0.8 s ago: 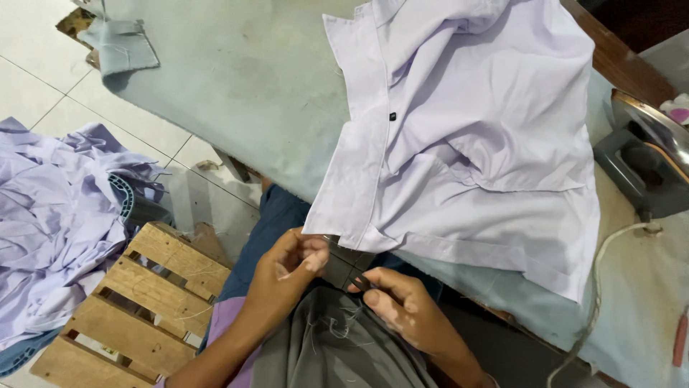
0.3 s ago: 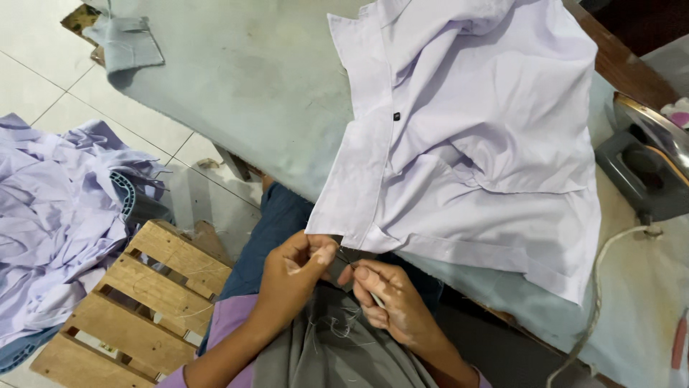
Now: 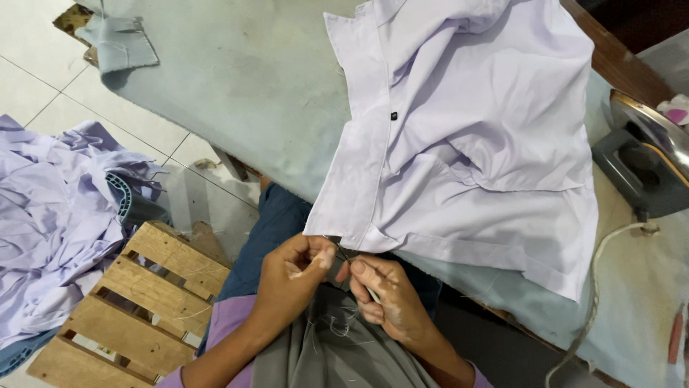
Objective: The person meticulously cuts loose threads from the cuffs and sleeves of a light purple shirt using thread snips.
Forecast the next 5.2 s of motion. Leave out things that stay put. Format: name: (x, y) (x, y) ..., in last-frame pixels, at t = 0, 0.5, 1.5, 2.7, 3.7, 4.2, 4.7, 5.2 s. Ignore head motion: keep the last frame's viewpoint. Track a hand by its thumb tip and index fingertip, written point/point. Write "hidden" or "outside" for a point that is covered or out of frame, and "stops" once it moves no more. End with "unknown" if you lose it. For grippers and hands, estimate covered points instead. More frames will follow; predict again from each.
light purple shirt: (466, 141) (464, 140) (465, 140) (465, 140) (484, 167) (483, 166) (483, 161) (476, 165)
black thread snips: (354, 269) (393, 271) (410, 284) (413, 251) (442, 282) (449, 291) (471, 298) (413, 346)
left hand: (332, 251)/(332, 255) (331, 232)/(338, 237) (340, 239)/(338, 258) (368, 224)/(364, 250) (409, 260)/(414, 281) (412, 262)/(412, 276) (414, 264)/(409, 252) (391, 255)/(397, 274)
right hand: (353, 263)/(341, 281) (368, 260)/(376, 255) (387, 279)/(392, 298) (405, 257)/(408, 238) (440, 286)/(444, 278) (441, 291)/(450, 283) (446, 292)/(464, 281) (412, 349)/(400, 338)

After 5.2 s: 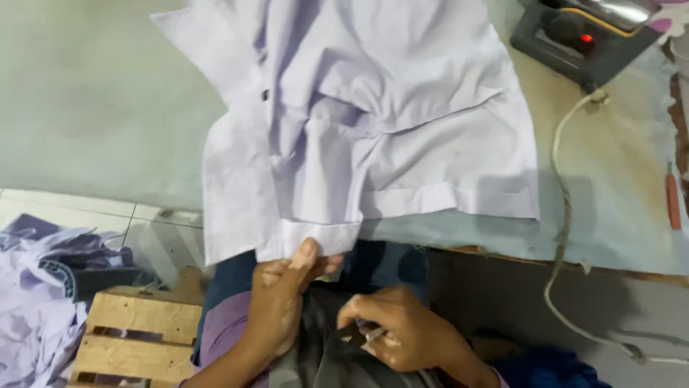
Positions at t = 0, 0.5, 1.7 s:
light purple shirt: (357, 113) (336, 121) (352, 121)
black thread snips: (364, 331) (354, 268) (353, 268)
left hand: (314, 244)/(334, 259) (303, 254)/(321, 270) (310, 257)/(325, 273)
right hand: (367, 334)/(344, 330) (345, 271)/(347, 256) (348, 277)/(353, 262)

